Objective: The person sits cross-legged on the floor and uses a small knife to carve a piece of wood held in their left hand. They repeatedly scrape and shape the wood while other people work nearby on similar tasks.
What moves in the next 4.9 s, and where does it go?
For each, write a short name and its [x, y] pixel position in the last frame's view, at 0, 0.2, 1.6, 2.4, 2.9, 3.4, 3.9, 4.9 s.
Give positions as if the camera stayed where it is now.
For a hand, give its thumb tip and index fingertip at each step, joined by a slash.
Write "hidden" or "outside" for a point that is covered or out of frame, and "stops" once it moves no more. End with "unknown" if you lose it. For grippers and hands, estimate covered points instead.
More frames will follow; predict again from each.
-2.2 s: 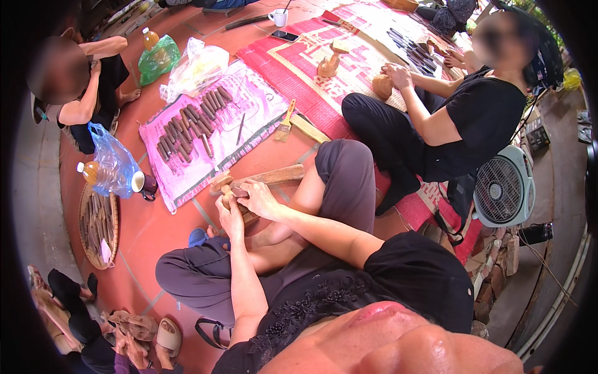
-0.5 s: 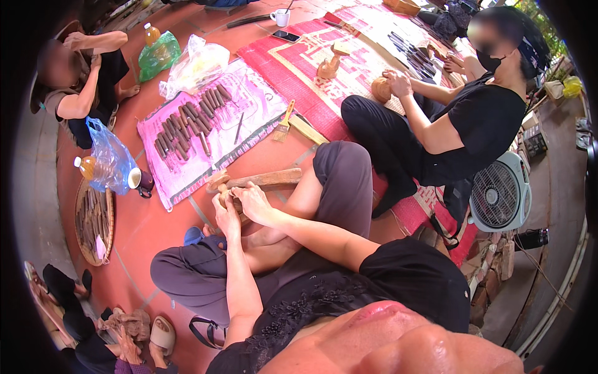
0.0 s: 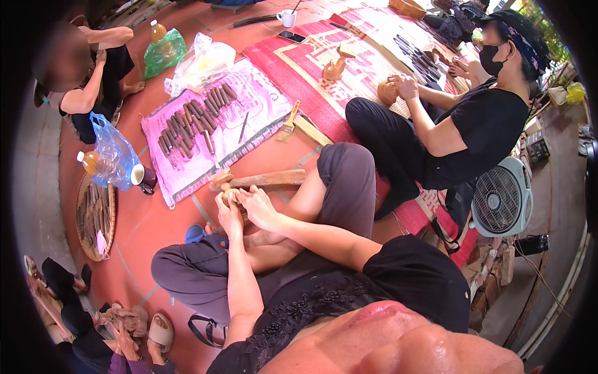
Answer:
right hand: [246, 204]/[238, 193] [246, 204]/[238, 196] [244, 198]/[238, 191] [245, 199]/[239, 190] [249, 193]/[241, 185] [248, 191]/[243, 184] [251, 196]/[243, 188] [250, 206]/[244, 198]

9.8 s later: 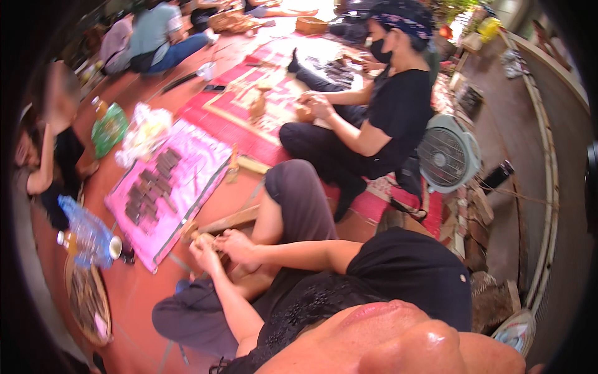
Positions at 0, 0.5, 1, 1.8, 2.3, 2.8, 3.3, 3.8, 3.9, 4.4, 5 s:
right hand: [227, 249]/[218, 243] [223, 246]/[212, 241] [221, 244]/[213, 240] [215, 235]/[204, 231] [219, 239]/[204, 235] [221, 246]/[206, 242] [219, 246]/[205, 242] [212, 245]/[203, 239] [209, 240]/[201, 236] [212, 246]/[202, 239] [217, 252]/[206, 244]

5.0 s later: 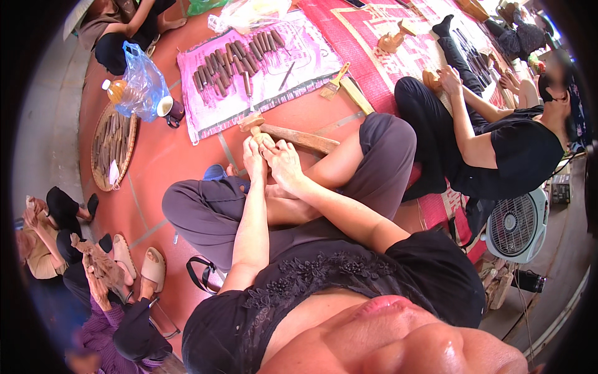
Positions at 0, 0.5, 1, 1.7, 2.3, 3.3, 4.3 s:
right hand: [271, 158]/[263, 144] [271, 148]/[265, 138] [277, 140]/[267, 130] [277, 149]/[272, 141] [276, 141]/[269, 133] [273, 140]/[266, 134] [268, 142]/[264, 129]

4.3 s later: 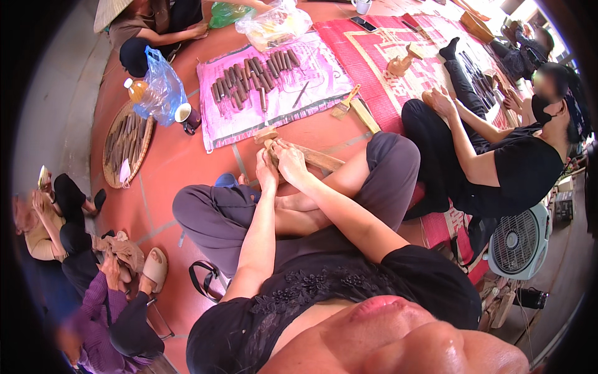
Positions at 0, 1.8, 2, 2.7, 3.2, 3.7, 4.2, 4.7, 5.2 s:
right hand: [279, 156]/[276, 144] [277, 159]/[275, 147] [282, 170]/[276, 154] [279, 160]/[277, 149] [275, 159]/[274, 147] [276, 162]/[274, 151] [276, 159]/[273, 147] [275, 154]/[272, 147] [277, 159]/[273, 149]

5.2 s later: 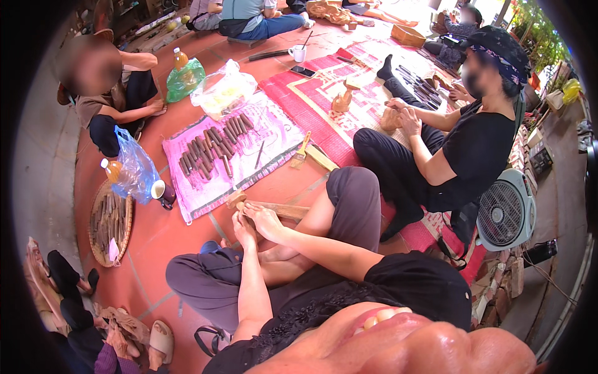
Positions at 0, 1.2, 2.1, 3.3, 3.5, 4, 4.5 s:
right hand: [251, 217]/[246, 209] [258, 225]/[250, 215] [259, 226]/[252, 215] [252, 214]/[249, 206] [259, 226]/[251, 215] stops

